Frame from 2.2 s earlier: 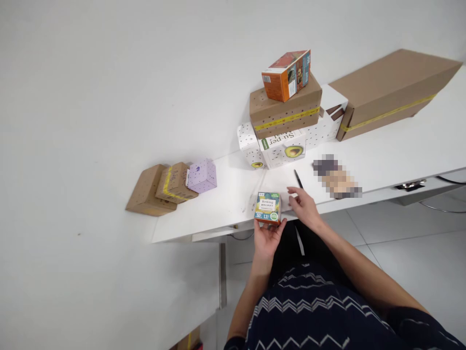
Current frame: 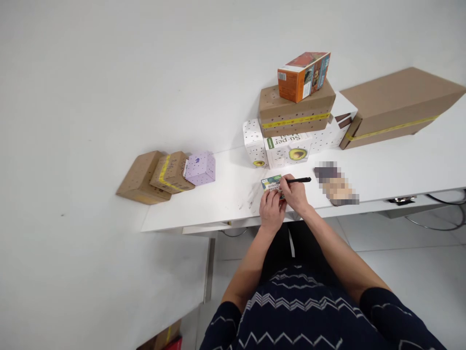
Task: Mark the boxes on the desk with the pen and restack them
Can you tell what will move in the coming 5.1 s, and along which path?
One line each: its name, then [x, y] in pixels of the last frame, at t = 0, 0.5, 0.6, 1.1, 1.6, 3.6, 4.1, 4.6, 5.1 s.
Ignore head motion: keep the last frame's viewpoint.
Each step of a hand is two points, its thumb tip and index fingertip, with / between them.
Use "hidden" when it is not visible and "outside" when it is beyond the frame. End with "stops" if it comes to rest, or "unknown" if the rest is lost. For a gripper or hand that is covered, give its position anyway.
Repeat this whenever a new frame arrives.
smartphone with patterned case: [335, 185] [335, 185] [335, 185] [335, 185] [335, 185] [284, 212] [282, 213] [292, 207] [337, 184]
right hand: [282, 178]/[281, 183] [280, 178]/[279, 183] [280, 178]/[279, 183] [287, 175]/[284, 180] [299, 185]/[292, 175] [291, 202]/[270, 202] [289, 203]/[269, 201] [299, 199]/[280, 198] [327, 187]/[337, 176]

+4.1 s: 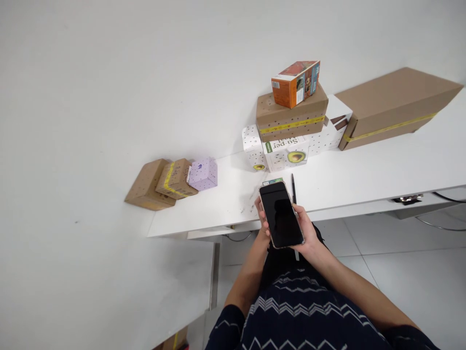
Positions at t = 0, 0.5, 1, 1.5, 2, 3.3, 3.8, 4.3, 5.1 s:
small green and orange box: hidden [267, 189] [270, 192] [232, 172] [240, 157] stops
smartphone with patterned case: [281, 215] [291, 209] [337, 185] stops
purple dotted box: [202, 174] [202, 174] [202, 174] [202, 174] [202, 174] [267, 199] [269, 197] stops
right hand: [288, 205]/[268, 204] [297, 201]/[279, 201] [327, 188]/[337, 177] [302, 187]/[298, 184] [303, 187]/[299, 186] [293, 190]/[294, 180] [301, 190]/[302, 181] [301, 190]/[301, 183] [301, 191]/[300, 187]

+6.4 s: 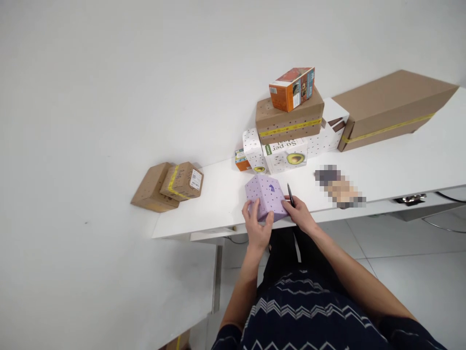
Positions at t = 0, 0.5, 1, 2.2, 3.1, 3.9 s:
black pen: [291, 196] [300, 196] [289, 203] [297, 203] [302, 198] [324, 165]
purple dotted box: [265, 196] [269, 195] [269, 197] [271, 196] [274, 191] [274, 189]
left hand: [270, 214]/[259, 200] [266, 215]/[254, 201] [255, 215]/[257, 207] [258, 213]/[261, 208] [267, 213]/[265, 203] [279, 203]/[280, 191]
right hand: [283, 200]/[282, 199] [289, 199]/[287, 196] [281, 206]/[280, 193] [287, 207]/[287, 197] [292, 202]/[291, 195] [331, 163]/[299, 162]

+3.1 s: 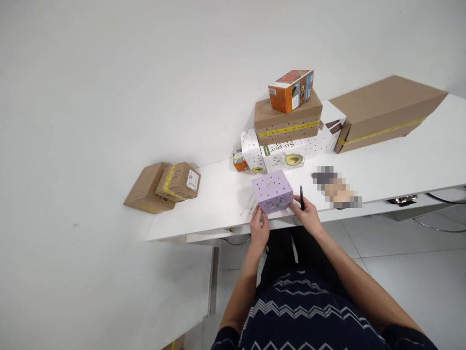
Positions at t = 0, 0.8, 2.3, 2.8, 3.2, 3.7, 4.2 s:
black pen: [301, 198] [329, 168] [275, 169] [275, 169] [313, 176] [298, 191] [295, 191]
left hand: [265, 214]/[263, 204] [278, 203]/[279, 192] stops
right hand: [290, 203]/[289, 196] [331, 164]/[298, 163] [266, 177]/[266, 181] [265, 177]/[266, 181] [304, 170]/[299, 164] [300, 191]/[292, 182] [321, 189]/[338, 177]

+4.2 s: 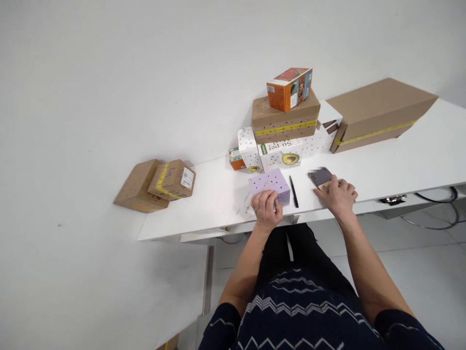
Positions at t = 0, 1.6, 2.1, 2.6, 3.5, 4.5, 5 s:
smartphone with patterned case: [328, 185] [271, 205] [271, 205] [291, 201] [333, 187] stops
purple dotted box: [270, 188] hidden hidden hidden [255, 192] [227, 141] [227, 141]
right hand: [317, 189]/[334, 177] [279, 193]/[255, 194] [279, 192]/[256, 194] [300, 187]/[274, 188] [320, 188]/[328, 178] [311, 196]/[308, 193] [309, 196]/[308, 193]

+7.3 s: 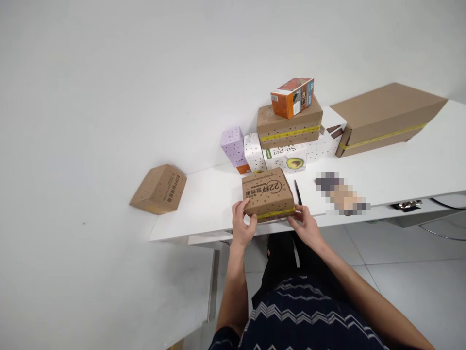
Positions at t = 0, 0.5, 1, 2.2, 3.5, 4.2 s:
black pen: [298, 193] [298, 193] [298, 193] [297, 193] [295, 175] [284, 173]
left hand: [253, 215]/[247, 200] [245, 207]/[246, 203] [248, 211]/[243, 199] [252, 209]/[255, 203] [267, 196]/[268, 190] [266, 195]/[267, 186]
right hand: [289, 216]/[294, 208] [289, 202]/[290, 192] [287, 203]/[285, 190] [297, 200]/[297, 191] [290, 170]/[286, 168] [275, 173]/[274, 181]

